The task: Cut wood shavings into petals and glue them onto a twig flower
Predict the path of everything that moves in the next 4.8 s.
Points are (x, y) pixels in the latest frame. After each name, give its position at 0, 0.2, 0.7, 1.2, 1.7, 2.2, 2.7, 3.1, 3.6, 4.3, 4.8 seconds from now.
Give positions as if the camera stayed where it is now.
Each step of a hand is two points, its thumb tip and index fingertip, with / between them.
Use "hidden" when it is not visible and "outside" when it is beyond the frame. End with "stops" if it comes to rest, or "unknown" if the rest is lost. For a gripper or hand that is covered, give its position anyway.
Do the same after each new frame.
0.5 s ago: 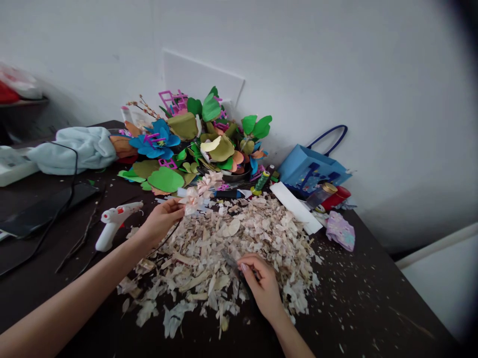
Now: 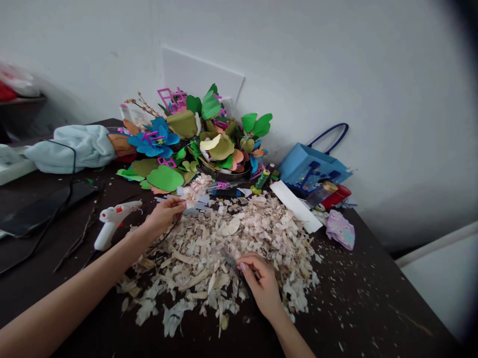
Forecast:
twig with pale wood-shaving flowers: (190, 198) (190, 198) (200, 206) (202, 204) (197, 201) (191, 199) (196, 199) stops
left hand: (189, 207)/(184, 203) (189, 206)/(184, 202) (193, 208)/(189, 203) (196, 222)/(191, 215) (188, 217)/(185, 212) (183, 213)/(180, 208) (186, 215)/(181, 209) (184, 210)/(180, 206) (215, 232)/(212, 231) (223, 256)/(226, 253) (225, 275)/(233, 273)
right hand: (245, 265)/(238, 266) (245, 264)/(238, 266) (246, 264)/(239, 266) (248, 264)/(240, 266) (248, 265)/(240, 267) (247, 265)/(240, 267) (248, 265)/(239, 266) (247, 266)/(239, 267) (257, 259)/(266, 274) (250, 265)/(241, 264) (238, 276)/(231, 283)

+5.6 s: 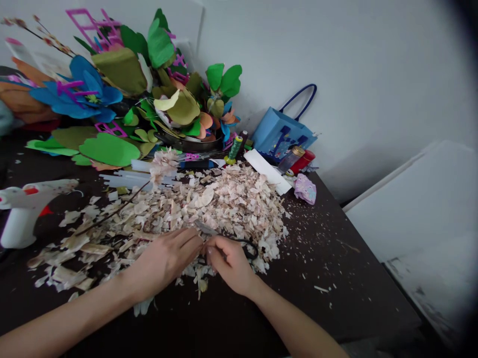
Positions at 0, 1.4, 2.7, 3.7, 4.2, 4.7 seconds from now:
pale wood shaving petal: hidden hidden (191, 200) (202, 239) stops
left hand: (197, 247)/(200, 251) (190, 232)/(196, 232) (185, 213)/(187, 205) (203, 246)/(205, 232) (201, 230)/(205, 238) (203, 238)/(205, 228)

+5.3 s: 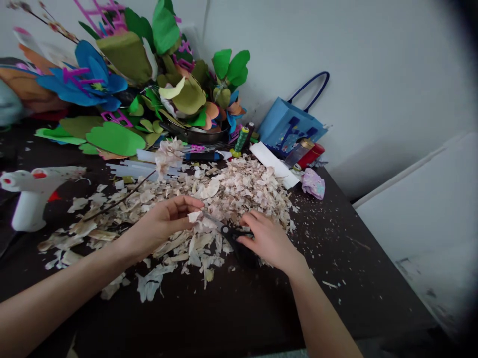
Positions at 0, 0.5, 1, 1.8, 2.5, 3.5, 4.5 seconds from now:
black-handled scissors: (228, 233) (228, 233) (228, 233) (234, 216) (218, 222) (215, 221) (214, 220)
pale wood shaving petal: (196, 217) (210, 214) (182, 195) (179, 182) (181, 187) stops
left hand: (201, 219)/(203, 210) (187, 222)/(204, 226) (186, 198)/(182, 196) (173, 185)/(170, 185) (178, 193)/(174, 191) stops
right hand: (240, 237)/(242, 230) (242, 252)/(247, 237) (245, 247)/(248, 242) (231, 250)/(234, 231) (223, 257)/(234, 249) (217, 256)/(226, 250) (216, 253)/(225, 250)

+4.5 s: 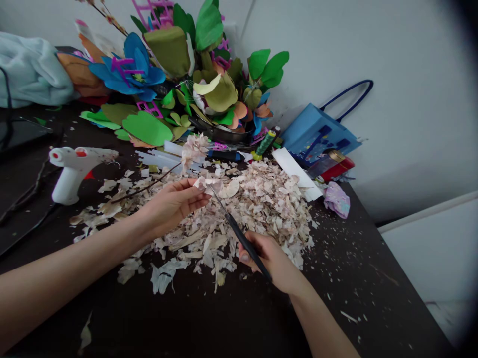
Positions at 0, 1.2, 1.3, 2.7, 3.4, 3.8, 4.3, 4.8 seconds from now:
black-handled scissors: (232, 222) (230, 223) (230, 222) (236, 218) (246, 214) (232, 222) (227, 228) (229, 226)
pale wood shaving petal: (205, 186) (207, 186) (206, 187) (213, 180) hidden hidden (218, 209) (216, 209)
left hand: (204, 188)/(199, 188) (210, 189)/(202, 190) (209, 191)/(202, 190) (198, 196)/(209, 186) (213, 204)/(219, 190) (214, 202)/(224, 182) (215, 212)/(225, 200) (212, 204)/(222, 204)
right hand: (233, 257)/(242, 256) (233, 254)/(238, 257) (235, 250)/(239, 255) (245, 240)/(245, 251) (252, 235)/(253, 246) (233, 252)/(241, 254) (234, 255)/(239, 255) (235, 250)/(246, 250)

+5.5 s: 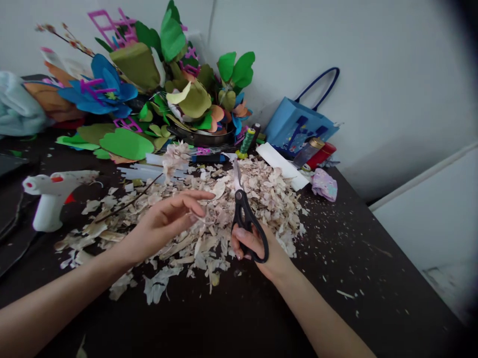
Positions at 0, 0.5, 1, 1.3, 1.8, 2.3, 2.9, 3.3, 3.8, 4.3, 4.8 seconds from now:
black-handled scissors: (240, 201) (243, 206) (256, 203) (252, 207) (246, 210) (246, 208) (229, 217) (222, 222) (220, 219) (218, 219) (219, 222)
pale wood shaving petal: (202, 216) (223, 248) (223, 239) (219, 238) (219, 235) (211, 224) (192, 197) (181, 183) (183, 182) (184, 185) (186, 188)
left hand: (197, 214)/(202, 217) (206, 238)/(222, 254) (211, 231)/(222, 221) (219, 237)/(218, 252) (220, 240)/(216, 239) (211, 228)/(208, 227) (190, 199)/(189, 200) (178, 184)/(177, 187) (177, 182)/(175, 185) (180, 185)/(176, 187) (183, 187)/(181, 193)
right hand: (235, 229)/(235, 236) (223, 248)/(228, 240) (229, 240)/(237, 234) (228, 244)/(235, 235) (224, 246)/(230, 237) (222, 243)/(231, 236) (239, 255)/(226, 253) (239, 252)/(231, 259) (236, 243)/(229, 255) (234, 242)/(228, 255) (238, 244)/(230, 258)

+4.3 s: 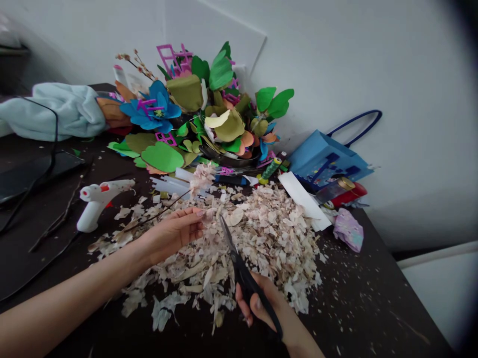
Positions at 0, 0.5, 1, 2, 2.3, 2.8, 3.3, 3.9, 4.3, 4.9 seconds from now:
black-handled scissors: (237, 260) (237, 263) (236, 261) (236, 263) (236, 263) (236, 263) (237, 264) (244, 263) (238, 269) (236, 274)
pale wood shaving petal: (209, 215) (211, 220) (213, 223) (215, 226) (216, 226) (215, 227) (214, 228) stops
left hand: (206, 214)/(202, 215) (210, 219)/(206, 223) (211, 224)/(208, 225) (213, 228)/(211, 230) (213, 228)/(211, 230) (214, 229)/(212, 230) (214, 228)/(213, 229) (213, 226)/(215, 226) (211, 226)/(208, 226) (211, 229)/(210, 229)
right hand: (254, 300)/(241, 302) (258, 302)/(243, 306) (258, 297)/(241, 304) (251, 300)/(246, 307) (249, 299)/(245, 307) (249, 297)/(245, 306) (249, 299)/(248, 307) (261, 302)/(249, 307) (257, 309)/(243, 313) (263, 306)/(243, 322)

